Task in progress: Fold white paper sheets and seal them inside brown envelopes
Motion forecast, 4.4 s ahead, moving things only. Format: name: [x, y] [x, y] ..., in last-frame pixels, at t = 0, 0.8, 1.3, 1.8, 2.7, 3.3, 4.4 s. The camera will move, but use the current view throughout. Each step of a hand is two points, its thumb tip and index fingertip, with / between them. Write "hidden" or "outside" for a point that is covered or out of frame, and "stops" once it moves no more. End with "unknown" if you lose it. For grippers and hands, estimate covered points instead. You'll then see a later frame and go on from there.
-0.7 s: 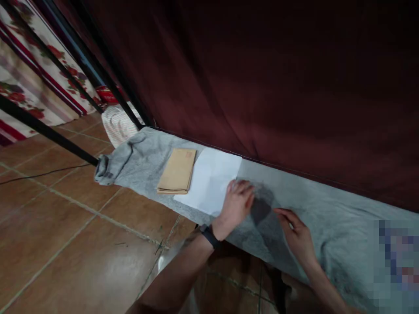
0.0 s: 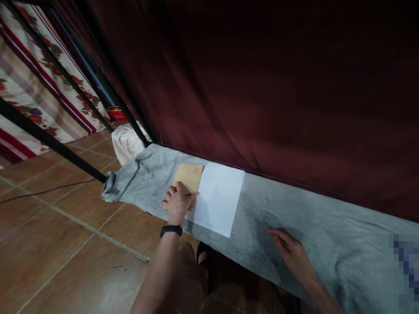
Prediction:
white paper sheet: [218, 197] [218, 197] [218, 197] [218, 197] [216, 197] [215, 197] [281, 216]
left hand: [195, 191]/[180, 186] [230, 208]/[215, 190] [220, 203]/[213, 189] [221, 215]/[212, 192] [217, 237]/[222, 202] [215, 228]/[225, 207] [245, 243]/[267, 228]
right hand: [276, 238]/[268, 235] [260, 226]/[253, 222] [234, 213]/[232, 208] [235, 211]/[234, 207] [234, 211]/[233, 209] [236, 217]/[236, 211] [311, 253]/[310, 252]

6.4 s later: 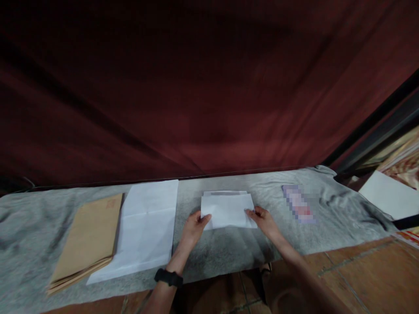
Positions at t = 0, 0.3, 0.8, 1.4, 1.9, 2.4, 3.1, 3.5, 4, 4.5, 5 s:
white paper sheet: [227, 211] [225, 213] [228, 220] [228, 214] [227, 211] stops
left hand: [212, 216]/[211, 219] [213, 226]/[215, 219] [214, 243]/[219, 240] [210, 216]/[209, 221] [207, 212]/[205, 215] [208, 208]/[205, 211] [208, 207]/[204, 209] stops
right hand: [247, 212]/[251, 218] [247, 214]/[245, 215] [251, 243]/[244, 242] [247, 215]/[248, 222] [247, 209]/[249, 215] [247, 207]/[251, 211] [247, 206]/[251, 209] [246, 205]/[251, 209] [248, 205]/[252, 205] [227, 216]/[226, 203] [224, 219]/[223, 207]

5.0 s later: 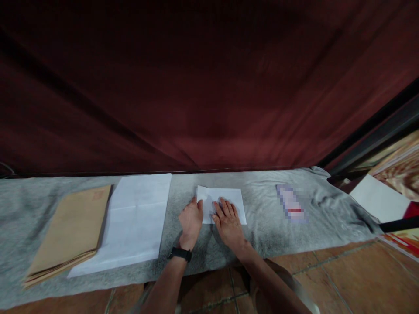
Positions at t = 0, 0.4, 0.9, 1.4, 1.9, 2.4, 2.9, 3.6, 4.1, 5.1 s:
left hand: [200, 203]/[196, 203] [199, 202]/[194, 202] [198, 203]/[194, 201] [218, 210]/[216, 199] [218, 215]/[215, 202] [211, 216]/[208, 202] [206, 216]/[204, 201] [213, 214]/[214, 199] [208, 212]/[205, 199] unknown
right hand: [215, 216]/[215, 204] [215, 216]/[216, 204] [217, 216]/[217, 204] [221, 217]/[217, 204] [223, 216]/[221, 203] [233, 213]/[235, 200] [234, 210]/[236, 197] [216, 208]/[216, 197] [229, 208]/[231, 196] [244, 204]/[244, 197]

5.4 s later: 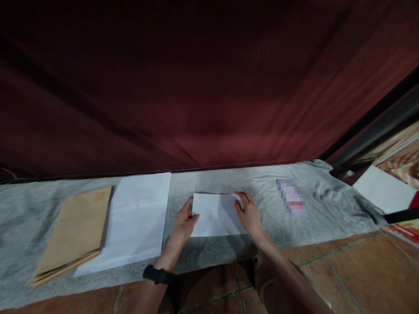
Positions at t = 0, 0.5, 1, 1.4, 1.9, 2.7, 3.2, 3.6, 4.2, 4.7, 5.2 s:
white paper sheet: [218, 215] [218, 215] [218, 216] [219, 215] [219, 215] [220, 215] [219, 216] [219, 215] [219, 215] [219, 218] [221, 223]
left hand: [197, 215]/[193, 200] [206, 211]/[207, 198] [218, 211]/[216, 199] [214, 211]/[211, 198] [210, 211]/[202, 198] [210, 213]/[206, 198] [217, 219]/[218, 205] [211, 216]/[209, 202] [206, 213]/[204, 201] [200, 211]/[200, 197] unknown
right hand: [238, 202]/[233, 192] [218, 214]/[215, 202] [221, 213]/[217, 200] [224, 212]/[225, 199] [229, 210]/[232, 197] [234, 209]/[235, 195] [223, 217]/[222, 203] [228, 214]/[228, 200] [234, 204]/[234, 193] [235, 201]/[234, 194] [238, 205]/[236, 206]

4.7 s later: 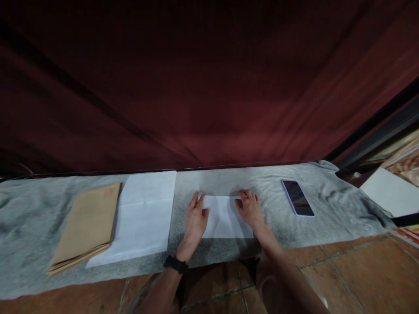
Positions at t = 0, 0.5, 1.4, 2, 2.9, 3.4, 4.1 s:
white paper sheet: [223, 216] [225, 222] [222, 205] [223, 208] stops
right hand: [239, 200]/[237, 193] [242, 204]/[240, 205] [238, 218]/[237, 217] [245, 211]/[243, 216] [209, 211]/[203, 204] [214, 198]/[210, 190] [229, 208]/[226, 196]

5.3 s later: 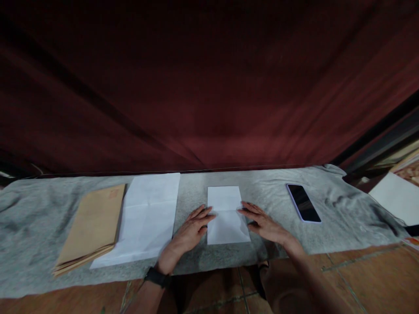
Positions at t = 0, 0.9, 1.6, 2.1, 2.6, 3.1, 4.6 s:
left hand: [200, 228]/[216, 218] [216, 227]/[211, 236] [214, 211]/[212, 217] [212, 211]/[212, 215] [212, 208]/[211, 211] [210, 207]/[210, 210] [214, 234]/[226, 231]
right hand: [251, 226]/[238, 212] [246, 224]/[245, 229] [243, 213]/[245, 219] [243, 210]/[242, 216] [242, 208]/[242, 213] [242, 207]/[242, 212] [250, 217]/[247, 218]

